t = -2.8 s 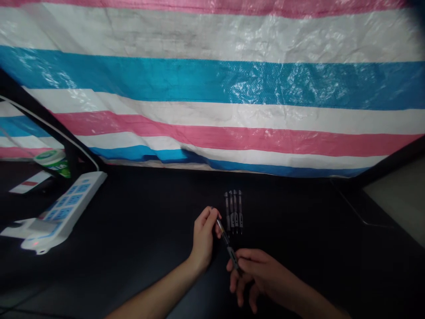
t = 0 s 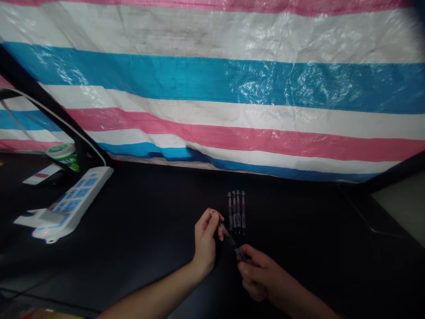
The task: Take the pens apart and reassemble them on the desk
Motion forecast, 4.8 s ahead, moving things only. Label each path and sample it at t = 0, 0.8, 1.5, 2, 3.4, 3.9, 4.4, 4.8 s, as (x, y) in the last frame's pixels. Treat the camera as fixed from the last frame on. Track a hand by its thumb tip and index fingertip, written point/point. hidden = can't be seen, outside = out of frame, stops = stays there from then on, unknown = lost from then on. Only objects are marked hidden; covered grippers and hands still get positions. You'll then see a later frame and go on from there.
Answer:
right hand: (239, 260)/(240, 264) (243, 248)/(238, 263) (242, 251)/(243, 266) (244, 246)/(239, 265) (238, 252)/(233, 266) (242, 250)/(233, 271) (235, 262)/(244, 281) (240, 252)/(233, 270)

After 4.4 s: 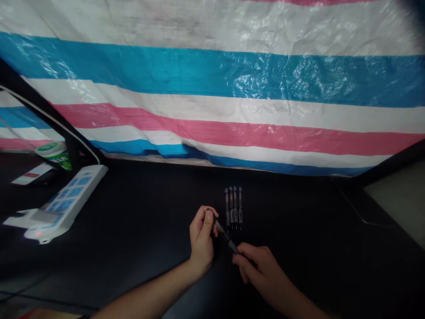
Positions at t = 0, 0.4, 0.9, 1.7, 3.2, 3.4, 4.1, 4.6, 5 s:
clear gel pen with grey grip: (226, 237) (227, 238) (227, 236) (228, 236) (228, 234) (231, 227) (234, 227) (232, 227) (223, 221)
left hand: (211, 209)/(217, 218) (211, 206)/(217, 216) (217, 209)/(222, 218) (216, 210)/(222, 219) (216, 209)/(222, 218) (225, 210)/(228, 211) (235, 215)/(231, 210) (231, 214)/(232, 209) (227, 205)/(221, 187)
right hand: (232, 256)/(241, 274) (236, 246)/(230, 263) (231, 258)/(236, 273) (232, 253)/(233, 269) (233, 254)/(235, 269) (237, 244)/(236, 256) (233, 245)/(243, 250) (240, 241)/(237, 261) (240, 236)/(235, 239)

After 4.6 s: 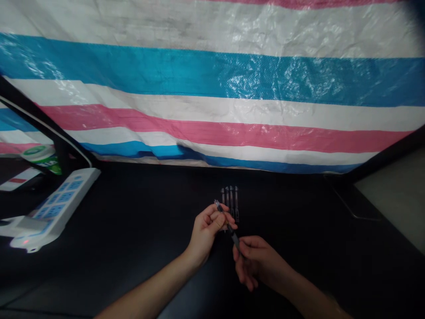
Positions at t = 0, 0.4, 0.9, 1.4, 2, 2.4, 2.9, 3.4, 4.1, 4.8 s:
clear gel pen with grey grip: (229, 227) (220, 221) (220, 221) (219, 219) (218, 219) (217, 217) (216, 216) (221, 207) stops
left hand: (228, 213)/(228, 209) (223, 205)/(217, 188) (222, 205)/(215, 191) (219, 202)/(213, 190) (219, 201)/(213, 189) (219, 201)/(212, 186) (217, 199)/(212, 187) (216, 200)/(213, 186) (229, 237)/(236, 210) (243, 236)/(247, 219)
right hand: (237, 240)/(234, 261) (237, 236)/(232, 239) (236, 242)/(231, 244) (236, 242)/(231, 244) (236, 242)/(231, 245) (235, 242)/(231, 245) (235, 243)/(231, 246) (235, 243)/(231, 246) (250, 226)/(243, 214) (254, 220)/(245, 212)

